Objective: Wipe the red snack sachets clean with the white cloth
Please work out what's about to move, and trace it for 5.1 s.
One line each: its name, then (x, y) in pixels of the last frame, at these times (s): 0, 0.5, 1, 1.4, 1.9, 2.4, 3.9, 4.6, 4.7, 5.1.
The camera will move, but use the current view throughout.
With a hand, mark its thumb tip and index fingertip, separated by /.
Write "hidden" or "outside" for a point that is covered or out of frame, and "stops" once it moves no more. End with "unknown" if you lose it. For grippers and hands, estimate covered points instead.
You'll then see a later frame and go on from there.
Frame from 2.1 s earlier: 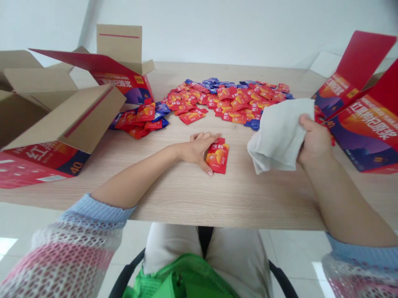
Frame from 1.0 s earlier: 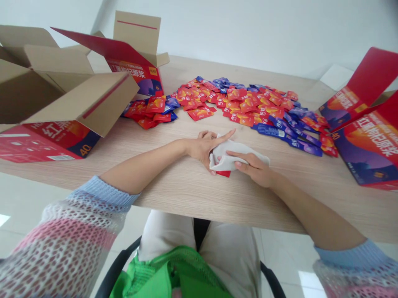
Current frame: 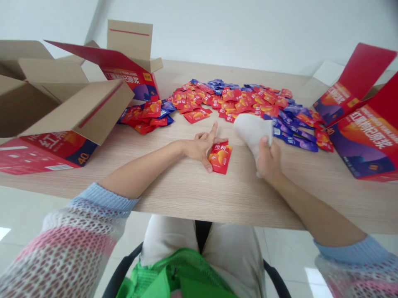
white cloth: (254, 134) (233, 167) (285, 128) (247, 150) (233, 172) (277, 134) (256, 136) (249, 151) (248, 151) (236, 175)
red snack sachet: (220, 157) (223, 149) (218, 157) (217, 162) (220, 151) (219, 154) (220, 154) (219, 155) (218, 156) (220, 151)
left hand: (215, 173)/(218, 122) (211, 173)/(221, 124) (208, 172)/(222, 126) (210, 173)/(217, 124) (208, 171)/(226, 130) (210, 170)/(221, 124) (211, 170)/(221, 124) (214, 170)/(213, 121) (213, 170)/(214, 121) (212, 169)/(217, 122)
right hand: (261, 137)/(249, 135) (228, 181)/(216, 173) (317, 117)/(301, 115) (228, 156)/(223, 144) (228, 170)/(217, 171) (299, 120)/(289, 116) (270, 127)/(257, 127) (232, 152)/(233, 136) (231, 155)/(230, 138) (226, 180)/(213, 167)

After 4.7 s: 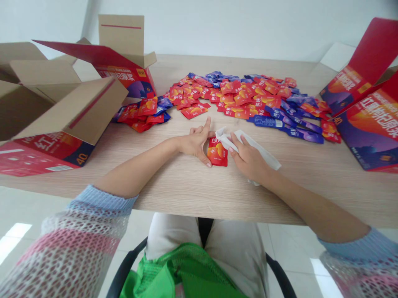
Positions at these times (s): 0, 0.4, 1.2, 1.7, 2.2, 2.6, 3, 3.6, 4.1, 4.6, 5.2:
white cloth: (248, 146) (235, 171) (232, 135) (221, 149) (271, 129) (261, 137) (250, 137) (262, 127) (254, 144) (247, 148) (279, 124)
red snack sachet: (217, 152) (218, 147) (218, 155) (222, 167) (221, 152) (220, 154) (225, 154) (224, 150) (226, 162) (219, 164) (222, 148)
left hand: (212, 167)/(211, 116) (211, 166)/(215, 116) (212, 168)/(211, 117) (211, 170)/(218, 116) (211, 166)/(224, 122) (211, 169)/(231, 142) (227, 153)/(225, 129) (208, 145)/(207, 124) (226, 167)/(226, 136) (219, 169)/(227, 148) (220, 158)/(222, 135)
right hand: (230, 150)/(229, 133) (224, 176)/(211, 164) (233, 144)/(229, 132) (224, 151)/(213, 148) (286, 113)/(276, 119) (268, 130)/(261, 127) (257, 132)/(252, 127) (273, 120)/(267, 120) (226, 156)/(222, 138) (232, 164)/(218, 160) (303, 109)/(290, 110)

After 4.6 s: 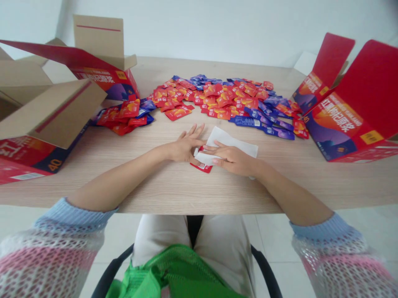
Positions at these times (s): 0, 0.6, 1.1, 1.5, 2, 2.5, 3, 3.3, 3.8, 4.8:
white cloth: (226, 147) (254, 124) (222, 145) (213, 161) (209, 155) (202, 163) (225, 154) (242, 130) (212, 146) (237, 125)
red snack sachet: (202, 163) (204, 147) (204, 158) (196, 167) (194, 166) (196, 174) (199, 163) (199, 158) (196, 167) (200, 160)
left hand: (203, 168)/(211, 148) (204, 157)/(205, 136) (205, 164)/(202, 135) (192, 168)/(203, 141) (180, 175)/(199, 142) (183, 176)/(200, 143) (185, 175)/(203, 144) (184, 175)/(203, 141) (183, 176)/(200, 142) (185, 175)/(199, 142)
right hand: (212, 162)/(200, 160) (272, 110)/(262, 111) (208, 155)/(204, 139) (205, 166)/(194, 162) (203, 163)/(195, 152) (197, 175)/(188, 168) (220, 147)/(223, 149) (242, 126)/(243, 129) (209, 166)/(192, 154) (255, 117)/(244, 112)

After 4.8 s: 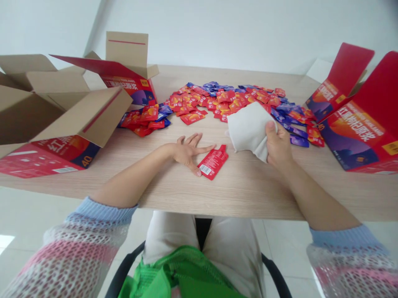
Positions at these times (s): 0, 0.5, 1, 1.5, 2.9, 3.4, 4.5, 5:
white cloth: (251, 130) (216, 161) (241, 139) (220, 157) (218, 147) (224, 149) (218, 150) (233, 141)
left hand: (198, 177)/(212, 145) (189, 174)/(204, 154) (197, 176)/(211, 150) (194, 173)/(207, 153) (202, 171)/(210, 145) (202, 172)/(210, 145) (200, 162)/(204, 149) (206, 171)/(213, 145)
right hand: (270, 123)/(258, 118) (211, 182)/(197, 173) (237, 147)/(230, 142) (215, 186)/(203, 173) (228, 155)/(217, 145) (223, 162)/(209, 154) (225, 160)/(212, 151) (253, 141)/(238, 125)

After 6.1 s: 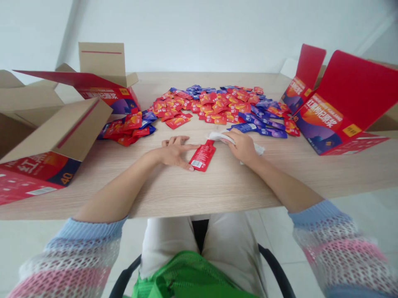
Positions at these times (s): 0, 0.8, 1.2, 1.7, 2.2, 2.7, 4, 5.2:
white cloth: (229, 141) (222, 144) (217, 148) (218, 146) (232, 140) (235, 139) (223, 147) (224, 140)
left hand: (192, 169)/(199, 145) (190, 171)/(199, 148) (190, 172)/(198, 149) (190, 172)/(199, 149) (191, 170)/(198, 147) (224, 168)/(209, 151) (195, 152)/(204, 149) (195, 149)/(204, 149)
right hand: (225, 140)/(220, 135) (218, 150)/(210, 149) (219, 151)/(208, 150) (214, 154)/(206, 153) (224, 142)/(221, 138) (231, 141)/(229, 138) (220, 149)/(208, 146) (224, 146)/(209, 142)

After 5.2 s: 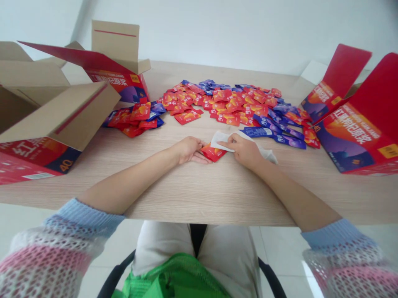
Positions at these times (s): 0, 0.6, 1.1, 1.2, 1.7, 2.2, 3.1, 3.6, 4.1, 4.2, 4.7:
white cloth: (235, 143) (245, 145) (226, 150) (225, 151) (243, 149) (245, 133) (224, 151) (246, 142) (225, 150) (224, 152) (245, 148)
red snack sachet: (213, 151) (218, 150) (213, 157) (212, 161) (213, 149) (217, 145) (211, 156) (213, 149) (211, 157) (211, 156) (215, 156)
left hand: (203, 149)/(212, 151) (206, 151)/(213, 150) (205, 155)/(214, 151) (203, 156)/(213, 151) (201, 152)/(210, 151) (201, 153)/(211, 152) (204, 154)/(213, 151) (204, 152)/(210, 152) (206, 152)/(213, 151) (204, 153)/(212, 149) (201, 157)/(213, 154)
right hand: (234, 149)/(218, 143) (246, 145)/(233, 135) (226, 152)/(210, 148) (227, 156)/(209, 154) (247, 154)/(230, 156) (253, 137)/(239, 123) (225, 157)/(206, 153) (242, 146)/(229, 142) (231, 155)/(217, 147) (217, 163)/(203, 158) (230, 149)/(223, 144)

